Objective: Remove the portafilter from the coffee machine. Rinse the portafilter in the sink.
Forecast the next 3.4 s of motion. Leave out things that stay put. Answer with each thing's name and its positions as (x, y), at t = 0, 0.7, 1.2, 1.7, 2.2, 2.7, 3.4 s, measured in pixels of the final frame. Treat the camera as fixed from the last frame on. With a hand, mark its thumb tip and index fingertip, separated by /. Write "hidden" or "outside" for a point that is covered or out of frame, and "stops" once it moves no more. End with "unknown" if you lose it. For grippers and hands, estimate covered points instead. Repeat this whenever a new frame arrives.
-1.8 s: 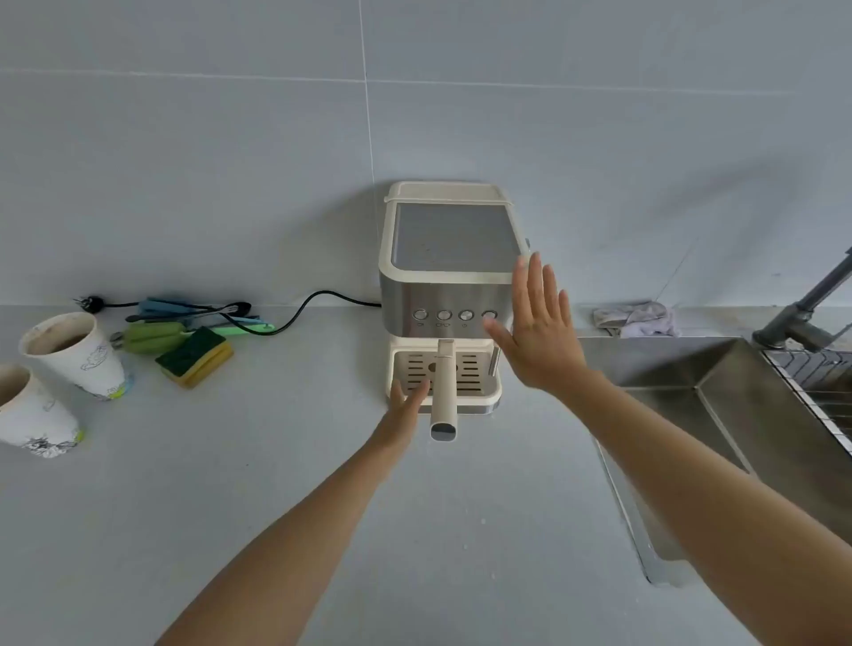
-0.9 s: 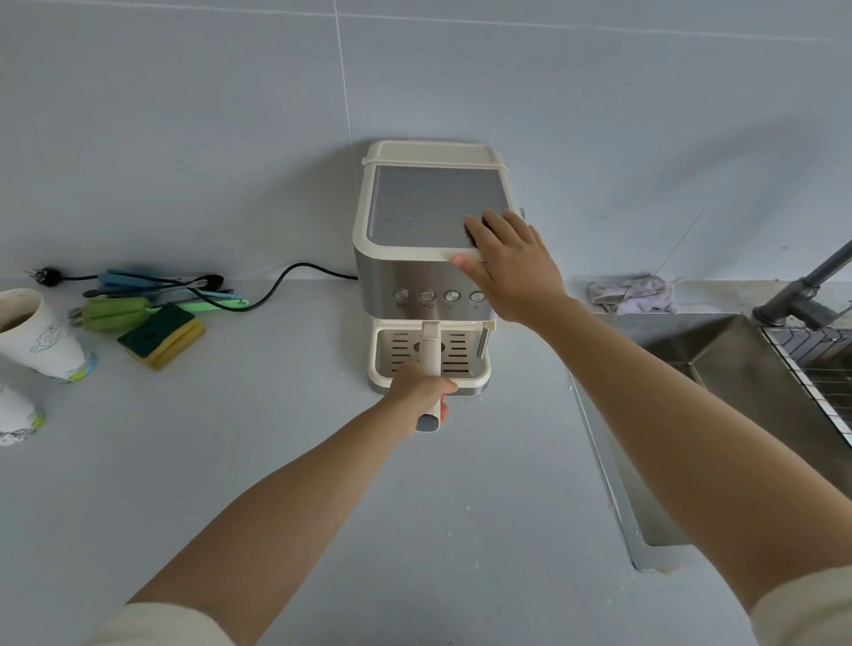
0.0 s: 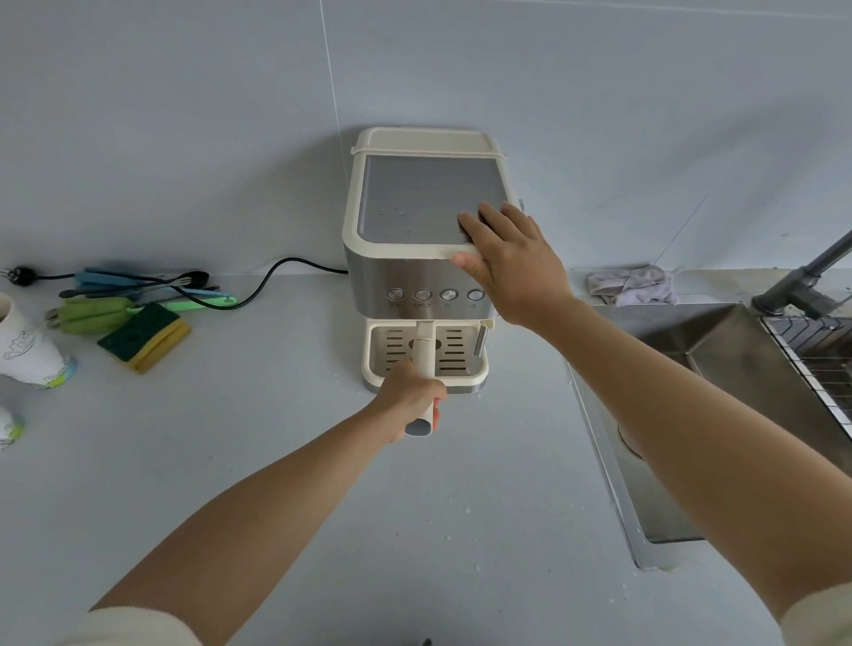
portafilter with cream handle: (425, 353) (386, 347) (364, 331) (365, 331) (369, 343) (395, 413) (624, 473)
left hand: (439, 396)/(432, 372) (386, 389)/(384, 374) (354, 368)/(359, 351) (353, 369)/(357, 350) (345, 391)/(345, 377) (384, 474)/(379, 464) (613, 545)/(613, 533)
right hand: (451, 246)/(464, 223) (451, 245)/(465, 222) (443, 256)/(464, 219) (451, 251)/(465, 217) (449, 251)/(467, 219) (458, 251)/(476, 205) (785, 439)/(816, 387)

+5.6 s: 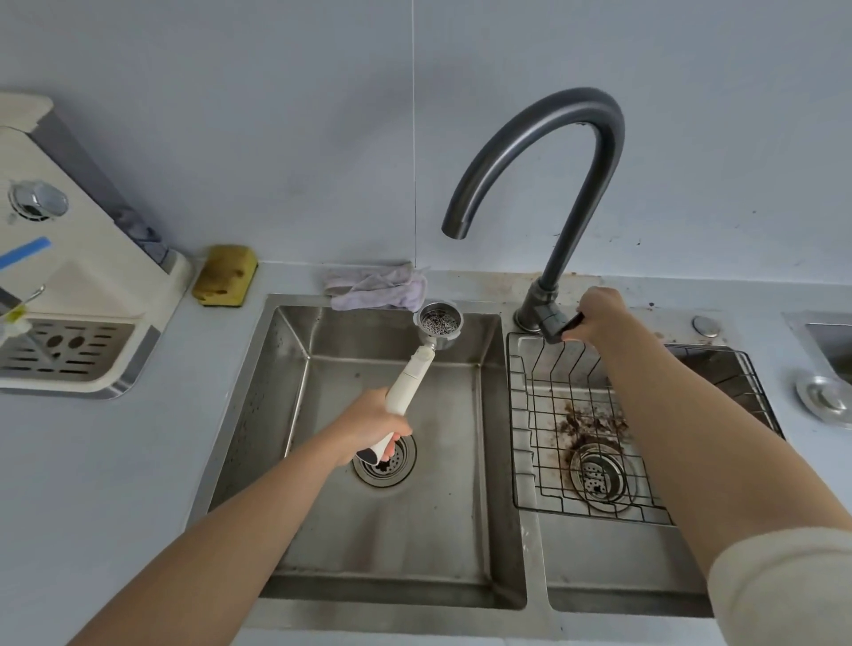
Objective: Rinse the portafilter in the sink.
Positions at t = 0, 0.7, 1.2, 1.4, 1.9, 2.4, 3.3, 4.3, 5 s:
portafilter with cream handle: (414, 372) (412, 386) (412, 383) (412, 384) (415, 388) (425, 387) (435, 360) (411, 366) (425, 378)
left hand: (404, 432)/(399, 417) (398, 448)/(394, 433) (401, 446)/(396, 430) (400, 446)/(394, 431) (401, 452)/(398, 437) (412, 454)/(411, 443) (420, 427)/(432, 404) (390, 425)/(393, 414) (417, 438)/(426, 429)
right hand: (558, 291)/(568, 300) (556, 325)/(585, 331) (560, 331)/(588, 334) (559, 330)/(583, 337) (538, 323)/(542, 337) (413, 393)/(417, 385) (421, 368)/(424, 350) (403, 373)/(393, 368) (416, 376)/(415, 384)

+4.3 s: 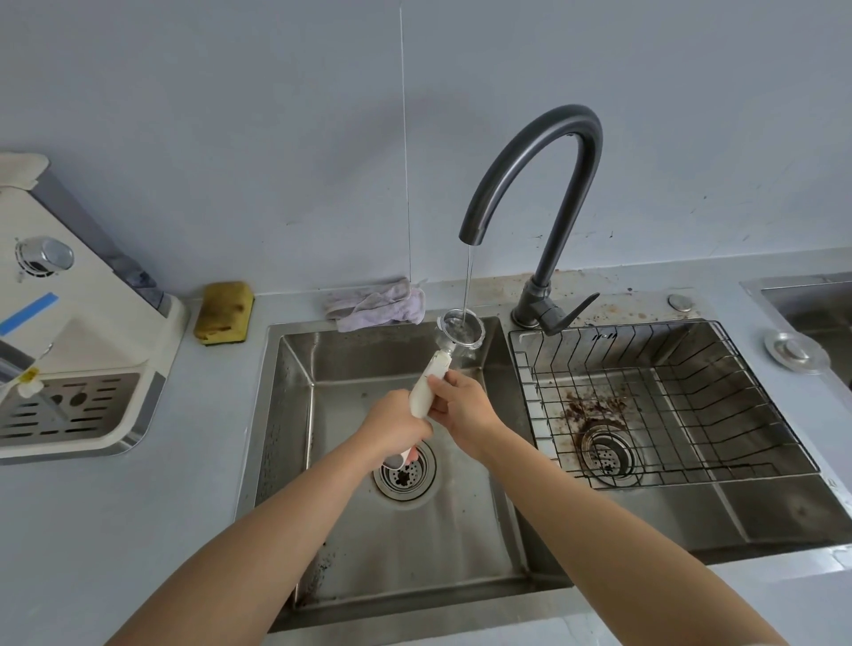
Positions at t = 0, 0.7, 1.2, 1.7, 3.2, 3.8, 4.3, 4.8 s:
portafilter with cream handle: (434, 372) (448, 382) (458, 376) (460, 364) (421, 343) (419, 371) (448, 379) (464, 366)
left hand: (423, 431)/(424, 420) (452, 439)/(457, 429) (473, 441)/(470, 429) (467, 425)/(472, 402) (391, 389)/(386, 374) (399, 417)/(396, 410) (450, 435)/(449, 426) (483, 441)/(482, 425)
right hand: (426, 380)/(417, 377) (439, 381)/(438, 389) (446, 380)/(451, 373) (447, 378)/(452, 354) (411, 351)/(412, 342) (410, 374)/(404, 377) (435, 376)/(447, 382) (450, 372)/(468, 354)

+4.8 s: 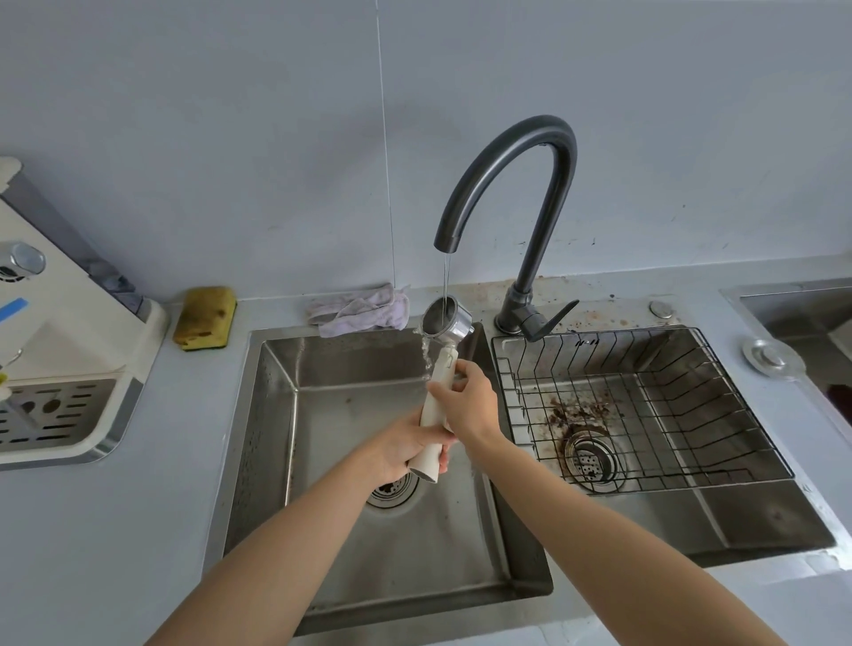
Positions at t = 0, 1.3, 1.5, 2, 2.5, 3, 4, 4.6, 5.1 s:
portafilter with cream handle: (442, 373) (420, 355) (413, 358) (407, 364) (411, 394) (425, 390) (445, 376) (438, 372) (437, 348)
left hand: (460, 448)/(459, 432) (420, 402)/(405, 391) (409, 406)/(395, 397) (392, 414)/(383, 395) (406, 448)/(401, 430) (427, 454)/(425, 440) (457, 429)/(452, 403) (438, 426)/(447, 386) (437, 400)/(444, 372)
right hand: (429, 379)/(448, 361) (411, 369)/(417, 348) (405, 373)/(411, 352) (397, 378)/(399, 362) (410, 381)/(405, 381) (429, 377)/(426, 372) (434, 361)/(451, 338) (423, 359)/(429, 353) (427, 332)/(433, 319)

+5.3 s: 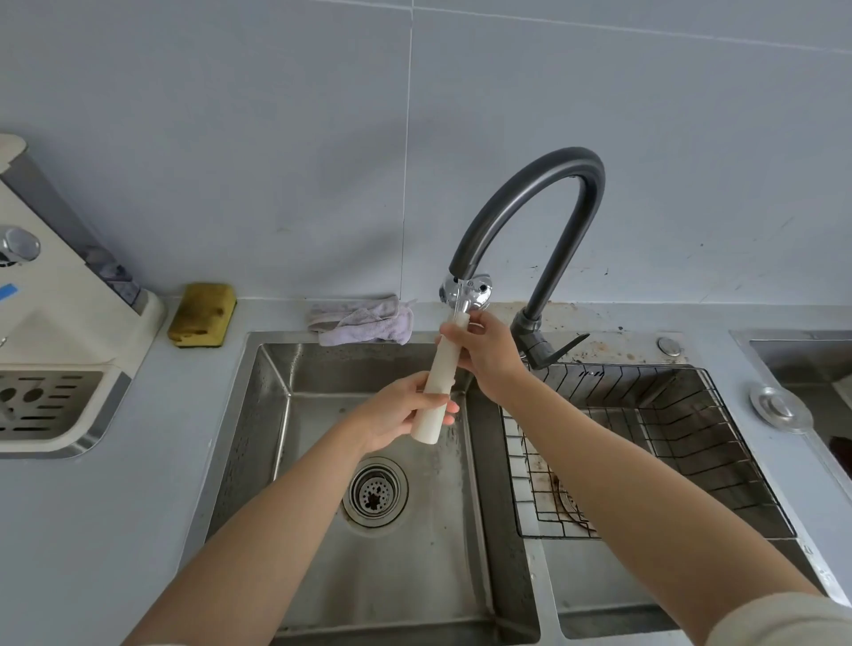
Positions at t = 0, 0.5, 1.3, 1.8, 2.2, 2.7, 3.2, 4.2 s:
portafilter with cream handle: (449, 346) (462, 304) (464, 270) (460, 301) (443, 361) (430, 394) (428, 410) (425, 399)
dark gray faucet lever: (570, 346) (570, 346) (570, 346) (570, 346) (570, 346) (570, 346) (570, 346) (550, 345)
left hand: (450, 399)/(457, 383) (459, 327)/(470, 333) (451, 280)/(488, 306) (453, 335)/(462, 352) (454, 400)/(434, 397) (447, 447)/(419, 435) (440, 473)/(430, 465) (429, 465)/(419, 454)
right hand: (439, 326)/(448, 320) (463, 273)/(465, 264) (473, 246)/(464, 233) (465, 275)/(451, 269) (434, 322)/(431, 319) (418, 377)/(419, 362) (419, 388)/(421, 384) (529, 314)/(549, 322)

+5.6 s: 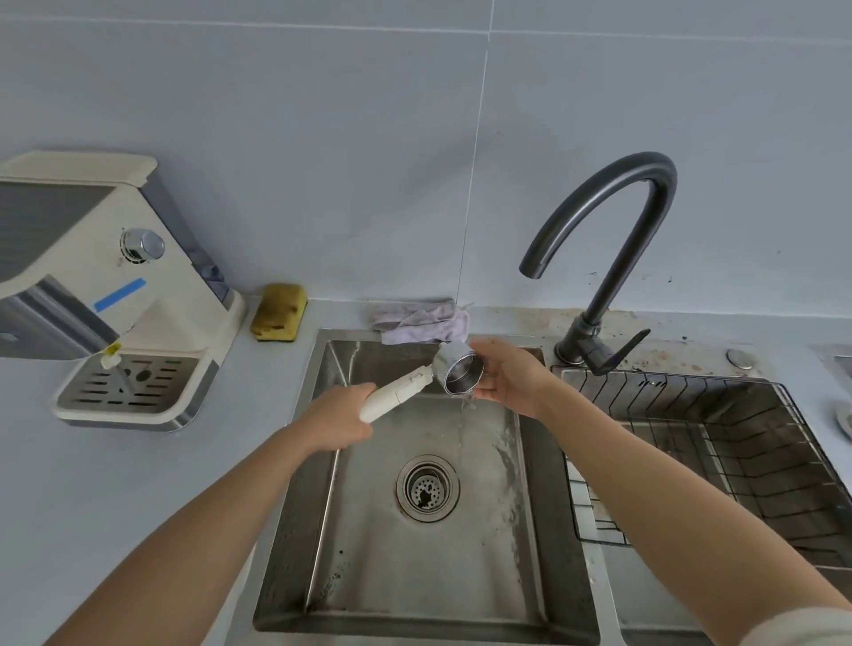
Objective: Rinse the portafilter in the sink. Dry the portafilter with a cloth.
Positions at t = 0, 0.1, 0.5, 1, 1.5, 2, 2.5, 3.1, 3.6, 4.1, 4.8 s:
portafilter with cream handle: (410, 384) (409, 383) (403, 371) (401, 373) (395, 401) (361, 396) (358, 397) (360, 398) (383, 402) (392, 410) (390, 438)
pale lilac cloth: (421, 321) (421, 321) (421, 321) (421, 321) (421, 321) (421, 321) (419, 321) (442, 331) (461, 372) (465, 385) (466, 398)
left hand: (367, 426)/(378, 401) (364, 418)/(374, 392) (358, 392)/(361, 368) (353, 399)/(357, 378) (376, 457)/(377, 446) (364, 450)/(357, 446) (367, 448)/(358, 443) (363, 450)/(359, 441) (382, 462)/(378, 454) (383, 470)/(386, 453) (378, 496)/(380, 480)
right hand: (467, 345)/(464, 352) (465, 351)/(465, 354) (465, 359)/(459, 346) (463, 358)/(452, 347) (432, 332)/(435, 354) (409, 340)/(402, 302) (397, 338)/(387, 310) (422, 303)/(417, 309) (416, 358)/(414, 364) (426, 365)/(432, 374) (428, 393)/(441, 400)

